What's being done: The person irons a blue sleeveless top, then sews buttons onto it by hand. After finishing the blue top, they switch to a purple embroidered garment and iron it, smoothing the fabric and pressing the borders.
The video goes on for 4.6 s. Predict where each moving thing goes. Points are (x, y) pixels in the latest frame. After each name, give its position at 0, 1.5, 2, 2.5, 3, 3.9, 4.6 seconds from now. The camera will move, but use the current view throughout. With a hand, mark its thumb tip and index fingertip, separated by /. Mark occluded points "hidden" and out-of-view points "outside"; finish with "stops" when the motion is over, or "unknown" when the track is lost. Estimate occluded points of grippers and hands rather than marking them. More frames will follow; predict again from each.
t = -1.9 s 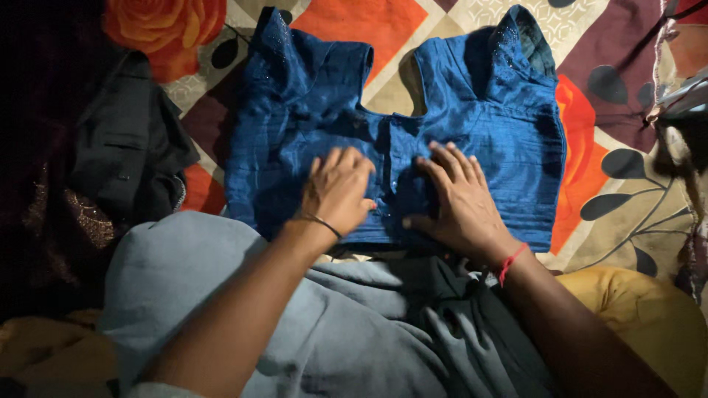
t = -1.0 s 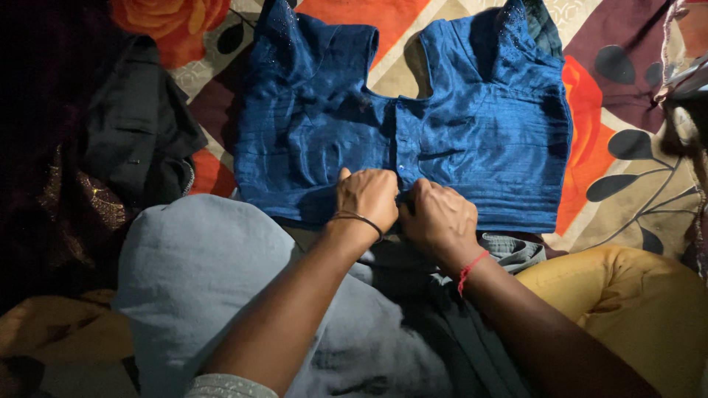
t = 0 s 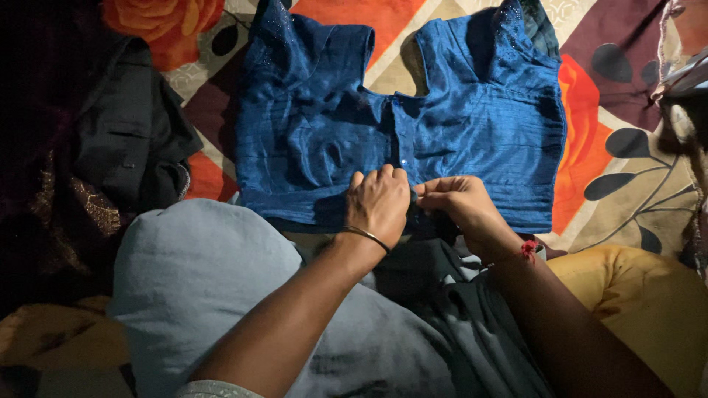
left hand: (395, 199)/(398, 184) (399, 193)/(393, 177) (396, 194)/(386, 176) (394, 195)/(385, 179) (405, 200)/(381, 176) (392, 190)/(387, 180) (392, 143)/(389, 133)
right hand: (423, 201)/(415, 195) (410, 200)/(410, 198) (410, 199)/(411, 201) (405, 205)/(407, 206) (410, 202)/(410, 201) (407, 204)/(416, 208) (411, 144)/(417, 143)

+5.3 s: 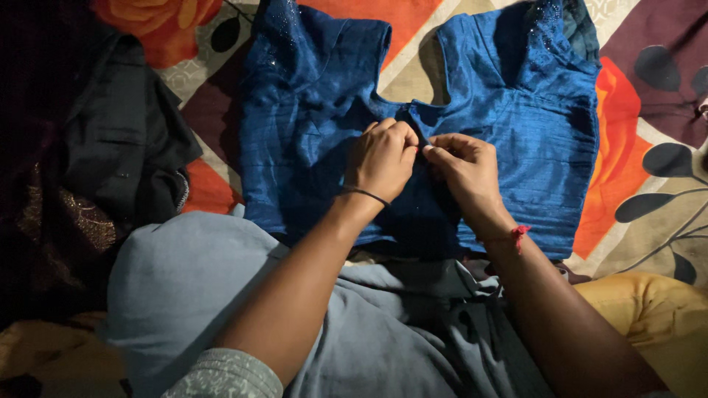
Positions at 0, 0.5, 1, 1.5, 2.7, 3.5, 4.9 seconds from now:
left hand: (415, 145)/(412, 144) (413, 145)/(409, 146) (410, 142)/(411, 140) (419, 142)/(406, 136) (415, 142)/(398, 127) (393, 158)/(379, 100) (272, 140)/(240, 118)
right hand: (427, 148)/(425, 146) (429, 147)/(426, 148) (430, 143)/(424, 142) (420, 148)/(425, 146) (419, 146)/(427, 160) (502, 137)/(557, 113) (508, 233)/(527, 146)

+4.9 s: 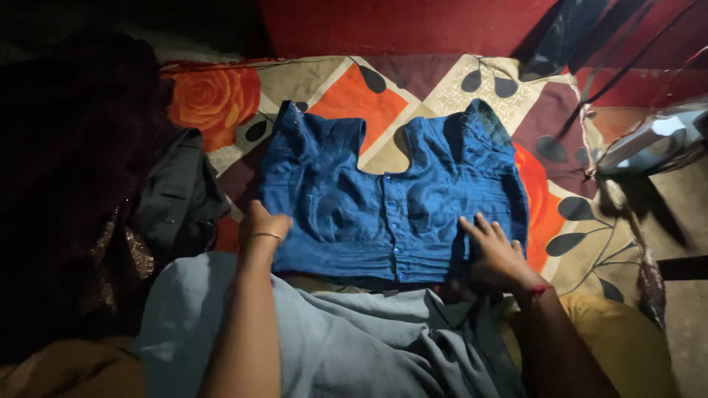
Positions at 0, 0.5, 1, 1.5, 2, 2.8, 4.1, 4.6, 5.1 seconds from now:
blue satin blouse: (391, 205) (391, 205) (391, 205) (410, 197) (608, 227) hidden hidden hidden hidden
purple garment with gold embroidered border: (77, 177) (77, 177) (77, 177) (77, 177) (77, 177) (77, 177) (77, 177) (77, 177) (115, 168)
left hand: (287, 218)/(265, 205) (279, 210)/(269, 187) (351, 122)/(357, 105) (331, 124)/(334, 121) (445, 31)/(430, 19) unknown
right hand: (462, 279)/(461, 216) (478, 240)/(486, 212) (450, 144)/(459, 103) (491, 126)/(492, 124) (707, 212)/outside unknown

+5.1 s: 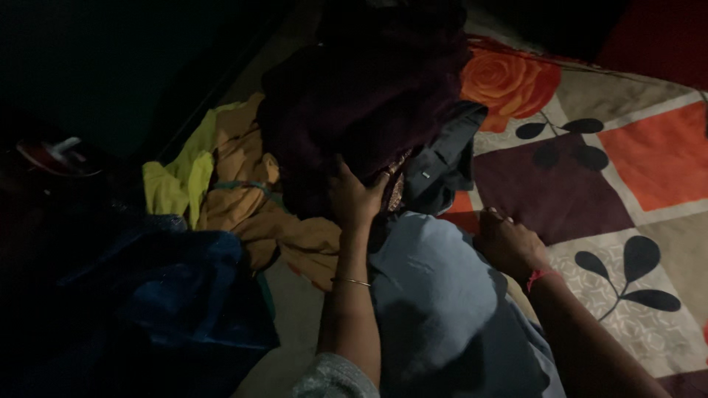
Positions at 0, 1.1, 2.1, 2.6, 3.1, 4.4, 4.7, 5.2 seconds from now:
purple garment with gold embroidered border: (360, 111) (363, 110) (443, 140) (444, 138) (437, 139) (450, 153) (445, 148) (444, 150)
left hand: (386, 174)/(334, 156) (529, 191)/(530, 185) (579, 276)/(590, 223) (621, 284)/(635, 275) (532, 200)/(534, 181) outside/(601, 384) outside/(666, 397) (581, 275)/(592, 262)
right hand: (476, 234)/(484, 215) (568, 205)/(536, 197) outside (661, 329)/(707, 292) outside outside outside outside

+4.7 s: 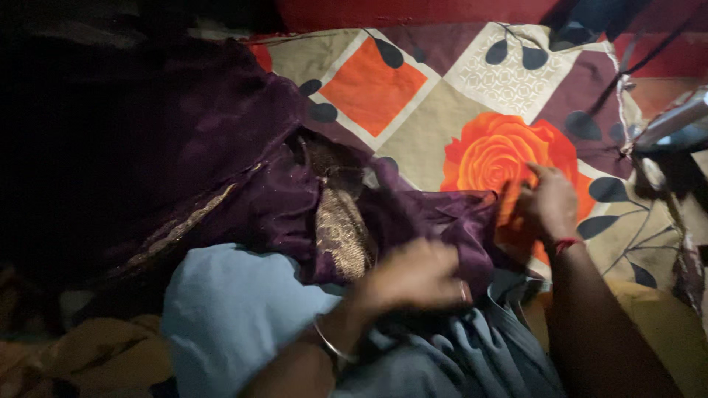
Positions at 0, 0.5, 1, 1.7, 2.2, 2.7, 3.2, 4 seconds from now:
purple garment with gold embroidered border: (210, 166) (213, 168) (216, 175) (210, 170) (196, 160) (231, 156) (185, 160) (206, 182)
left hand: (461, 291)/(445, 271) (356, 217)/(358, 201) (430, 216)/(433, 208) (388, 177)/(408, 157) (208, 147)/(196, 126) (398, 227)/(413, 155) (276, 172)/(270, 147) (396, 179)/(413, 171)
right hand: (522, 183)/(530, 163) (479, 185)/(476, 174) (409, 237)/(408, 204) (447, 205)/(446, 187) (488, 191)/(482, 176) (619, 162)/(597, 156) (408, 220)/(411, 208) (447, 201)/(440, 189)

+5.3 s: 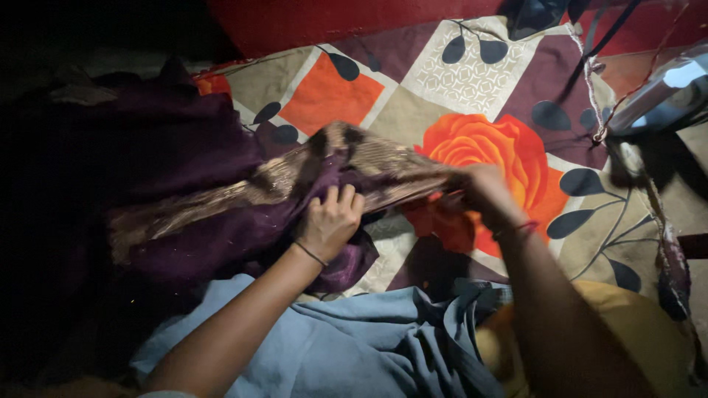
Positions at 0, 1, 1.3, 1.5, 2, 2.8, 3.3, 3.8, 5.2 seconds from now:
purple garment with gold embroidered border: (183, 199) (192, 193) (203, 194) (199, 193) (208, 197) (222, 195) (234, 197) (223, 209) (223, 209)
light blue electric iron: (667, 99) (667, 99) (667, 99) (667, 99) (667, 99) (667, 99) (667, 99) (656, 86) (303, 165)
left hand: (354, 206)/(351, 207) (317, 194)/(317, 189) (320, 265)/(326, 261) (362, 257)/(355, 242) (405, 250)/(414, 245) (327, 103)/(315, 61) (428, 226)/(424, 186) (404, 181)/(367, 143) (327, 199)/(317, 174)
right hand: (453, 180)/(448, 189) (486, 158)/(477, 166) (487, 161)/(483, 167) (479, 169)/(485, 174) (474, 169)/(482, 171) (466, 166)/(479, 179) (489, 159)/(492, 164) (594, 115)/(611, 109) (358, 144)/(370, 166)

